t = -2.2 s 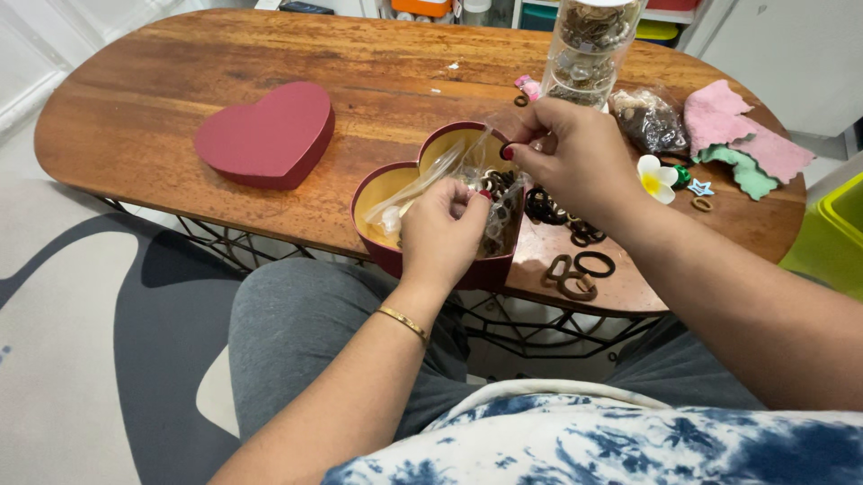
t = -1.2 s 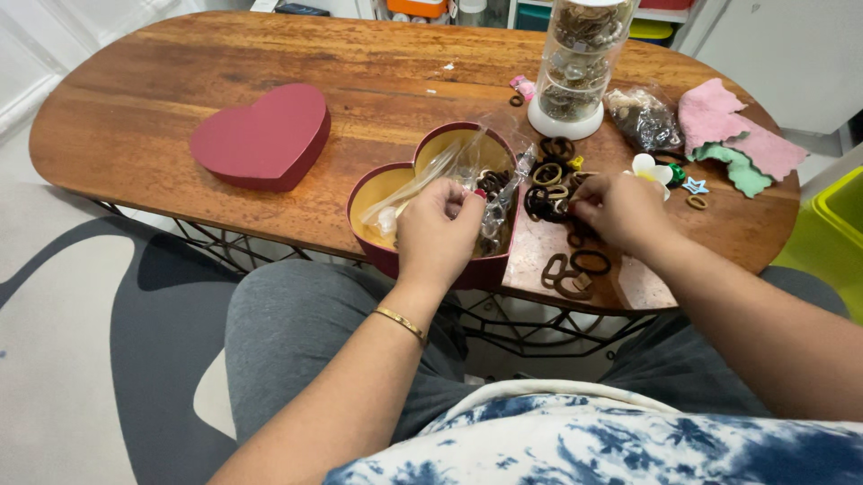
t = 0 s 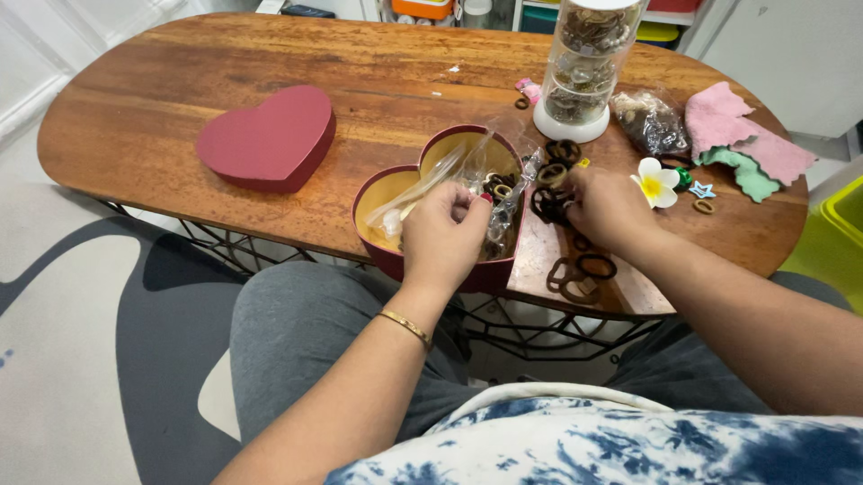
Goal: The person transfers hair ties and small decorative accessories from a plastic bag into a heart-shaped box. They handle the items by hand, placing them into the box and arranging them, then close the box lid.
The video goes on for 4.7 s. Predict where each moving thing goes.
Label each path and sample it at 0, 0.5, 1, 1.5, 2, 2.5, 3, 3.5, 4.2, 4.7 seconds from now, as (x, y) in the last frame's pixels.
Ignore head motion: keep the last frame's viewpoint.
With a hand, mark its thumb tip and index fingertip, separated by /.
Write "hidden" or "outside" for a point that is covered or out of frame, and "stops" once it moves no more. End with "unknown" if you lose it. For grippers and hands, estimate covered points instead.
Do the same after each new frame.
clear plastic bag of small hair ties: (491, 189) (492, 188) (489, 189) (490, 188) (490, 188) (489, 189) (488, 188) (490, 188) (488, 190) (481, 158)
small cream hair tie: hidden (535, 143) (496, 189) (497, 191) (496, 189) (497, 193) (495, 191) (495, 191) hidden hidden
small beige hair tie: hidden hidden hidden hidden (585, 178) (492, 175) hidden hidden hidden hidden
left hand: (482, 201)/(476, 210) (483, 199)/(475, 209) (482, 201)/(477, 209) (481, 200)/(475, 210) (481, 200)/(475, 211) (480, 202)/(474, 211) (479, 200)/(473, 211) (481, 201)/(474, 208) (480, 200)/(474, 210) (485, 200)/(468, 165)
right hand: (573, 206)/(568, 189) (542, 145)/(550, 138) (523, 153)/(519, 139) (574, 217)/(568, 199) (583, 177)/(589, 175) (510, 153)/(517, 144) (576, 175)/(571, 169) (572, 197)/(567, 191) (516, 166)/(511, 149) (524, 139)/(531, 129)

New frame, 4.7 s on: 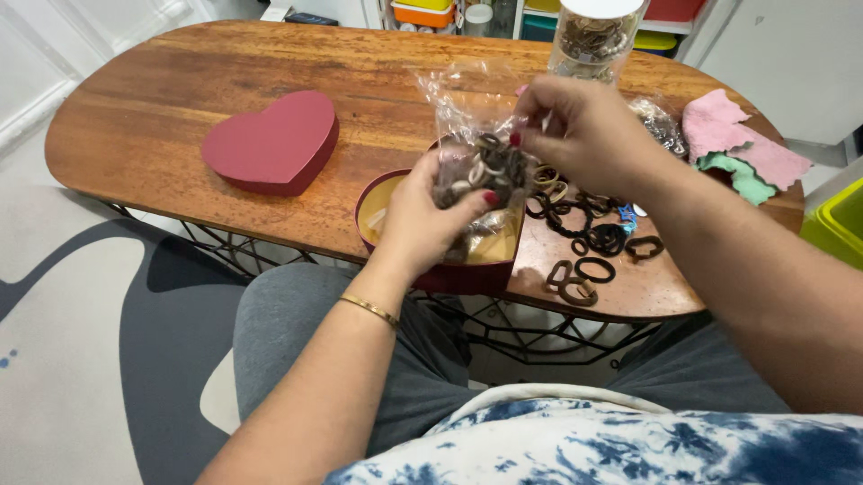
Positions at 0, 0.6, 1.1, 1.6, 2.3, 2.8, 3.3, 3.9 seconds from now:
clear plastic bag of small hair ties: (479, 159) (469, 175) (466, 184) (473, 191) (478, 187) (478, 189) (481, 189) (486, 189)
wavy black hair tie: (568, 220) (568, 220) (568, 220) (566, 222) (561, 236) stops
left hand: (482, 200)/(465, 166) (447, 170)/(430, 183) (439, 178)/(438, 198) (436, 182)/(435, 186) (444, 178)/(458, 187) (447, 179)/(460, 196) (455, 182)/(462, 203) (456, 185)/(449, 190)
right hand: (521, 140)/(528, 131) (516, 147)/(516, 139) (597, 157)/(589, 145) (560, 191)/(555, 185) (598, 191)/(595, 183) (568, 231)/(564, 222) (527, 136)/(523, 121) (577, 269)/(574, 261)

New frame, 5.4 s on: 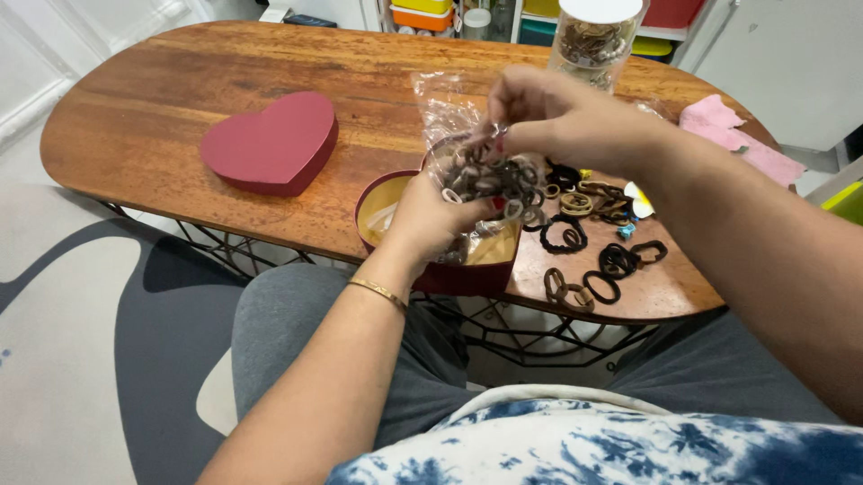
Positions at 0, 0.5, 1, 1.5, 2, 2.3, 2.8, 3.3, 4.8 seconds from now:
clear plastic bag of small hair ties: (483, 172) (475, 167) (459, 190) (468, 191) (483, 193) (486, 193) (484, 191) (486, 190) (481, 196)
left hand: (496, 210)/(484, 164) (460, 206)/(447, 179) (448, 214)/(407, 161) (454, 223)/(432, 165) (479, 212)/(470, 202) (482, 213)/(475, 205) (484, 218)/(477, 211) stops
right hand: (507, 143)/(494, 133) (527, 128)/(513, 111) (601, 275)/(602, 268) (577, 234)/(581, 233) (532, 134)/(541, 132) (556, 156)/(551, 152) (624, 272)/(630, 256) (670, 225)/(682, 218) (503, 175)/(505, 169)

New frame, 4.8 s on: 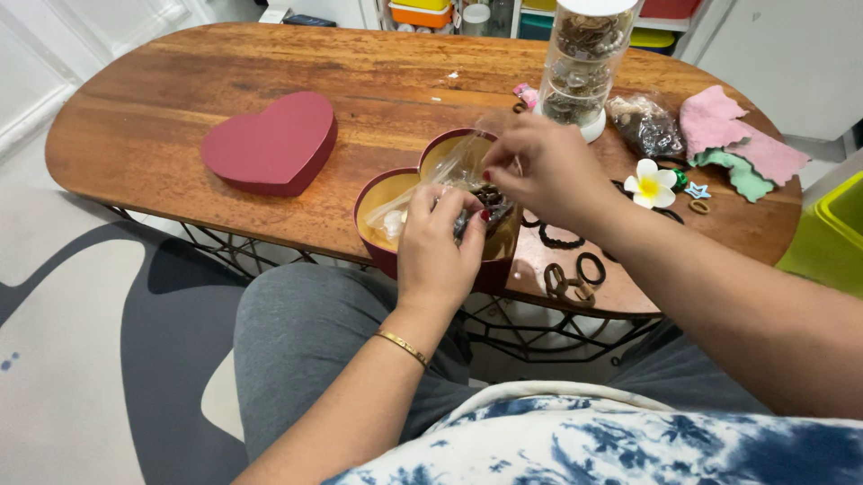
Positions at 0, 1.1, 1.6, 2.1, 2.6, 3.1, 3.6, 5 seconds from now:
right hand: (500, 172)/(502, 165) (651, 179)/(657, 165) (590, 199)/(589, 195) (555, 192)/(552, 189) (541, 142)/(553, 138) (515, 150)/(512, 146) (568, 192)/(559, 183) (590, 175)/(595, 161)

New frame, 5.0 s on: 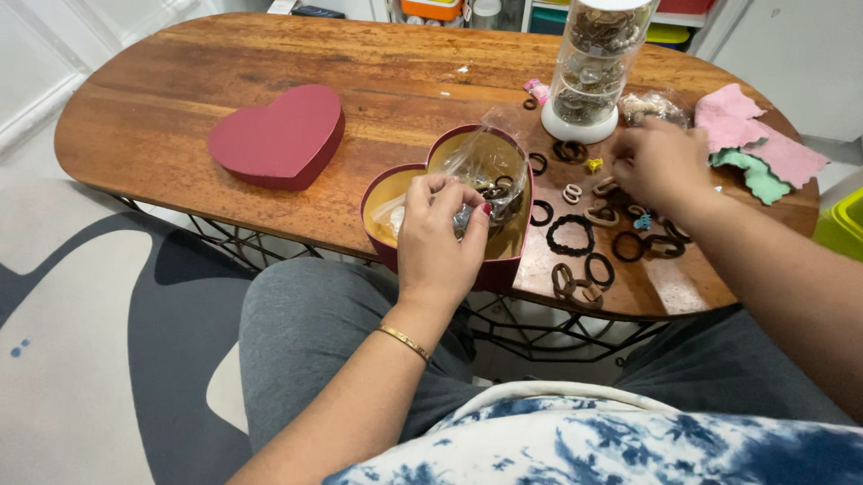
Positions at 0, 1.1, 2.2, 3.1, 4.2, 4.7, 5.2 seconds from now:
white and yellow flower clip: (678, 180) (678, 180) (678, 180) (667, 178) (762, 166) (776, 175) (776, 175)
small tan hair tie: (714, 207) (714, 207) (714, 207) (714, 207) (714, 207) (711, 208) (689, 184)
right hand: (605, 171)/(611, 157) (535, 149)/(528, 141) (572, 204)/(578, 196) (670, 142)/(676, 123) (781, 175)/(801, 165) (705, 210)/(719, 209) (689, 192)/(687, 187)

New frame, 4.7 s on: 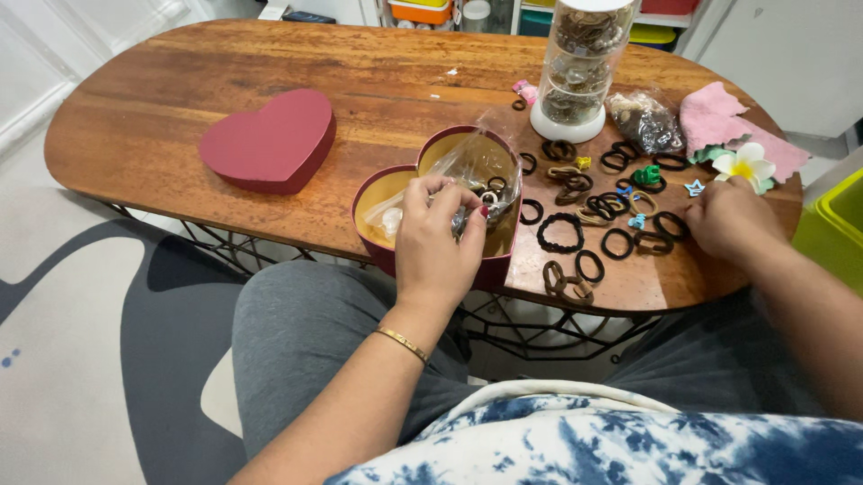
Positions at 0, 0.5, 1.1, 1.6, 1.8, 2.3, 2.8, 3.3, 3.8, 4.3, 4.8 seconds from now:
clear plastic bag of small hair ties: (481, 182) (482, 184) (483, 184) (483, 186) (480, 185) (485, 198) (537, 208) (522, 206) (466, 202) (469, 198) (472, 196)
small tan hair tie: (694, 206) (672, 183) hidden hidden hidden hidden hidden hidden hidden hidden hidden
small dark brown hair tie: (519, 104) (519, 104) (519, 104) (519, 104) (519, 104) (519, 104) (577, 115) (573, 136) hidden hidden hidden
smooth black hair tie: (589, 265) (589, 265) (589, 265) (589, 265) (589, 265) (589, 265) (589, 265) (589, 265) (589, 265) (589, 265) (571, 231)
wavy black hair tie: (560, 233) (560, 233) (560, 233) (560, 233) (560, 233) (560, 233) (560, 233) (560, 233) (560, 233) (560, 233) (548, 211)
cluster of brown hair ties: (566, 284) (566, 284) (566, 284) (566, 284) (566, 284) (566, 284) (566, 284) (566, 284) (566, 284) (566, 284) (569, 235)
left hand: (480, 214)/(471, 205) (478, 214)/(470, 204) (479, 212)/(470, 205) (481, 215)/(474, 205) (476, 216)/(467, 208) (459, 208)/(448, 200) (508, 222)/(501, 215) (493, 218)/(484, 210) (465, 226)/(458, 214) (450, 211)/(446, 209) (450, 215)/(445, 209)
right hand: (690, 208)/(704, 207) (674, 191)/(671, 186) (615, 207)/(625, 202) (522, 141)/(533, 137) (501, 151)/(494, 142) (560, 149)/(560, 132) (583, 136)/(588, 124) (575, 143)/(586, 126) (474, 196)/(468, 185) (594, 163)/(606, 158) (545, 238)/(569, 188)

